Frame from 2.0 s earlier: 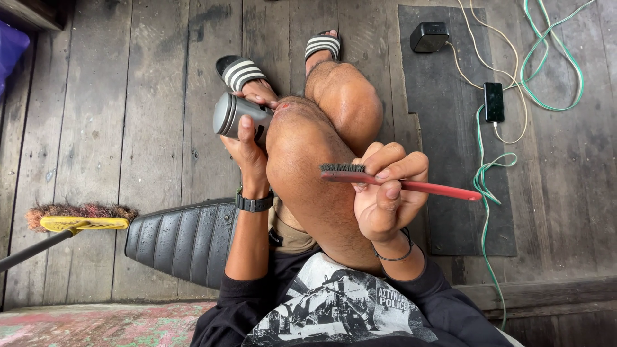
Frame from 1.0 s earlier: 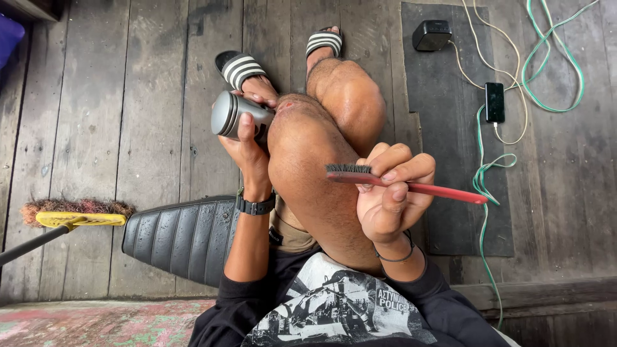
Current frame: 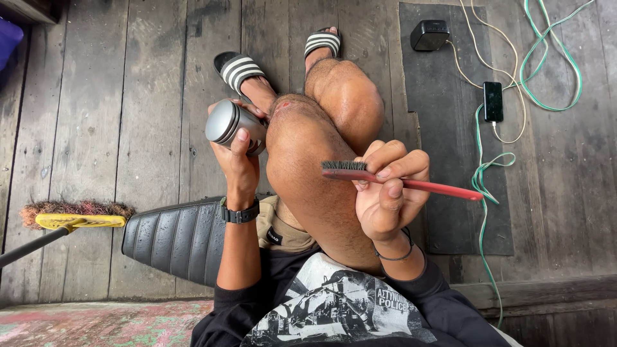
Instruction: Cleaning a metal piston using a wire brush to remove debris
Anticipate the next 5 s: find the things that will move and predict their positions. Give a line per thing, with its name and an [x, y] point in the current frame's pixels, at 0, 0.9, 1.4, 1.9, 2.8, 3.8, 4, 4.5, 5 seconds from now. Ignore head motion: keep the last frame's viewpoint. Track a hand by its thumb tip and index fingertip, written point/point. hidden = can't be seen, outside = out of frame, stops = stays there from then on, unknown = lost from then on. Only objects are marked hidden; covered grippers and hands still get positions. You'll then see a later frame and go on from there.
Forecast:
gray metal piston: [234, 127] [236, 128] [238, 130] [237, 135] [230, 140] [261, 180] [286, 187] [303, 179] [296, 178]
red-handled wire brush: [403, 183] [401, 180] [401, 180] [399, 180] [392, 175] [403, 194] [410, 201] [407, 203] [405, 205]
left hand: [243, 127]/[235, 103] [248, 137]/[244, 109] [255, 141]/[248, 110] [253, 146]/[247, 114] [257, 146]/[234, 116] [316, 189]/[265, 142] [337, 206]/[294, 151] [346, 205]/[316, 138] [335, 204]/[310, 140]
right hand: [394, 181]/[385, 177] [397, 175]/[385, 174] [393, 174]/[382, 173] [390, 175]/[380, 174] [379, 169]/[369, 172] [393, 191]/[384, 192] [405, 201]/[395, 199] [396, 204]/[390, 199] [394, 205]/[388, 202]

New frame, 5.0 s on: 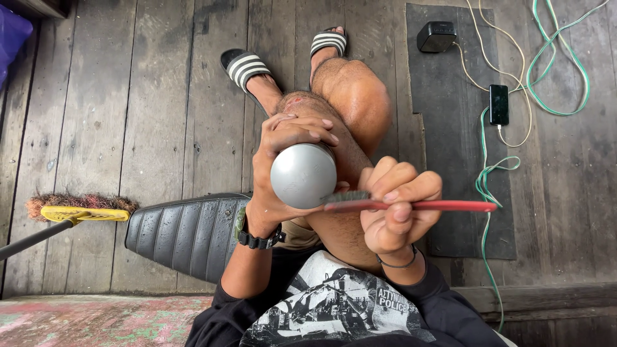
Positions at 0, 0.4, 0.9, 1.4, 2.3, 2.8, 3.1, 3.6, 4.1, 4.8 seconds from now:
gray metal piston: [303, 175] [298, 173] [289, 171] [282, 170] [279, 169] [271, 171] [268, 172] [266, 168] [262, 168] [246, 157]
red-handled wire brush: [411, 205] [406, 203] [406, 201] [405, 197] [406, 191] [394, 189] [390, 186] stops
left hand: [341, 203]/[317, 137] [346, 195]/[312, 138] [336, 196]/[303, 137] [336, 179]/[295, 136] [334, 179]/[291, 135] [323, 187]/[281, 137] [316, 194]/[281, 138] [313, 193]/[279, 135] [298, 182]/[265, 140] [266, 183]/[256, 129]
right hand: [400, 204]/[393, 201] [395, 201]/[389, 199] [398, 194]/[387, 197] [399, 195]/[390, 191] [402, 185]/[391, 186] [373, 184]/[371, 183] [368, 182]/[365, 183] [367, 181]/[361, 182] [366, 179]/[361, 180] [369, 177]/[365, 178]

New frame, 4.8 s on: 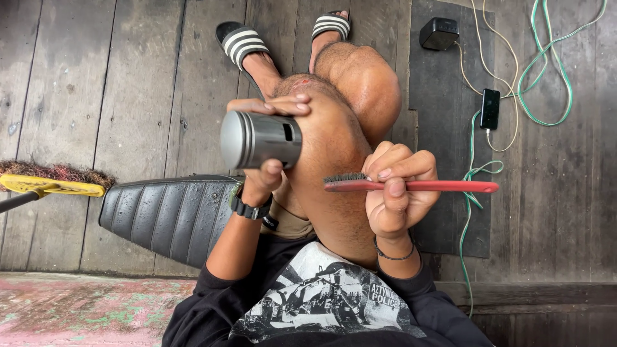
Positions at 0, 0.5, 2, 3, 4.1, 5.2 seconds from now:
gray metal piston: [260, 141] [240, 148] [351, 179] [350, 175] [348, 171] [356, 164]
red-handled wire brush: [411, 186] [409, 192] [452, 195] [454, 194] [446, 187] [448, 182]
left hand: [282, 172]/[272, 111] [287, 160]/[243, 114] [375, 188]/[368, 143] [374, 187]/[368, 141] [369, 181]/[361, 136] [373, 182]/[360, 129]
right hand: [394, 178]/[386, 178] [391, 185]/[383, 184] [480, 189]/[444, 185] [494, 211]/[449, 185] [482, 195]/[444, 182] [484, 187]/[443, 174]

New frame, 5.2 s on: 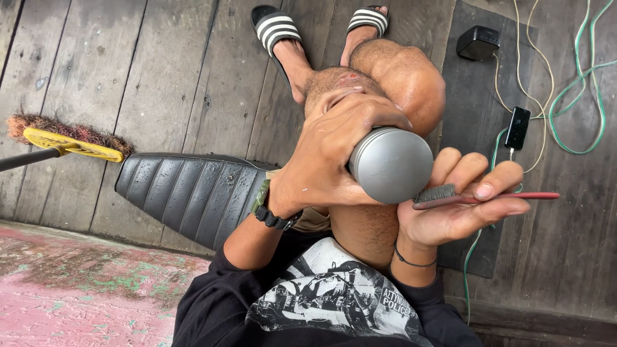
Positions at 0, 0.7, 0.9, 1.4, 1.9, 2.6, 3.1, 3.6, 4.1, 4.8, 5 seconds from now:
gray metal piston: [390, 165] [387, 168] [383, 166] [387, 166] [386, 166] [385, 163] [395, 166] [397, 166] [397, 167] [395, 171] [382, 177]
red-handled wire brush: [486, 198] [466, 220] [419, 253] [357, 245] [352, 236] [352, 225] [344, 222] [342, 219] [340, 222] [386, 249] [483, 230]
left hand: [404, 186]/[403, 130] [399, 191]/[401, 130] [390, 189]/[396, 128] [395, 184]/[398, 127] [395, 183]/[398, 128] [393, 171]/[398, 125] [390, 210]/[404, 130] [401, 193]/[403, 125] [404, 200]/[402, 128] [399, 189]/[401, 133] [395, 186]/[396, 137]
right hand: [526, 209]/[481, 189] [474, 229]/[444, 214] [374, 225]/[370, 215] [328, 217]/[318, 188] [322, 210]/[311, 196] [321, 202]/[315, 191] [311, 205]/[318, 206] [315, 203]/[313, 196] [314, 203]/[308, 194] [332, 255]/[331, 242] [512, 246]/[488, 221]

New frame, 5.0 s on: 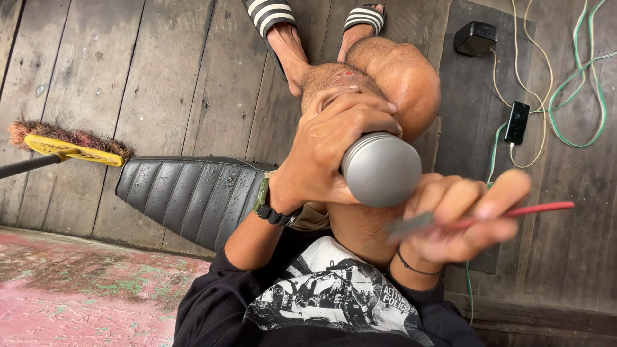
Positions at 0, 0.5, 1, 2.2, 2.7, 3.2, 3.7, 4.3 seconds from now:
gray metal piston: [381, 170] [382, 174] [381, 174] [381, 174] [382, 178] [382, 184] [385, 183] [388, 183]
red-handled wire brush: [482, 218] [469, 212] [467, 201] [481, 206] [482, 215] [461, 232] [488, 210] [497, 206]
left hand: [394, 178]/[393, 129] [392, 178]/[396, 137] [394, 186]/[398, 135] [392, 182]/[396, 137] [391, 185]/[398, 141] [396, 189]/[401, 146] [394, 186]/[403, 147] [396, 189]/[406, 143]
right hand: [510, 233]/[487, 210] [494, 209]/[480, 198] [508, 221]/[475, 188] [488, 200]/[494, 195] [482, 204]/[498, 201] [454, 226]/[473, 225] [483, 199]/[502, 196] [496, 192]/[512, 192]

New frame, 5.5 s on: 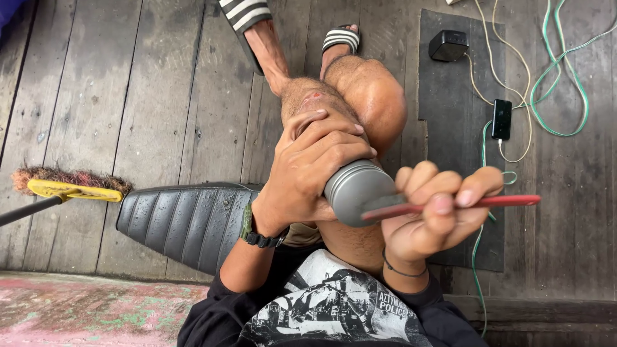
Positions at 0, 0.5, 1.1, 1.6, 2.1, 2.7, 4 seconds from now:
red-handled wire brush: [451, 204] [440, 211] [440, 210] [458, 197] [433, 212] [434, 211] [446, 188]
right hand: [438, 195]/[462, 193] [421, 203]/[448, 201] [420, 202]/[448, 201] [450, 186]/[467, 186] [421, 206]/[440, 203] [423, 203]/[441, 203] [453, 190]/[451, 181]

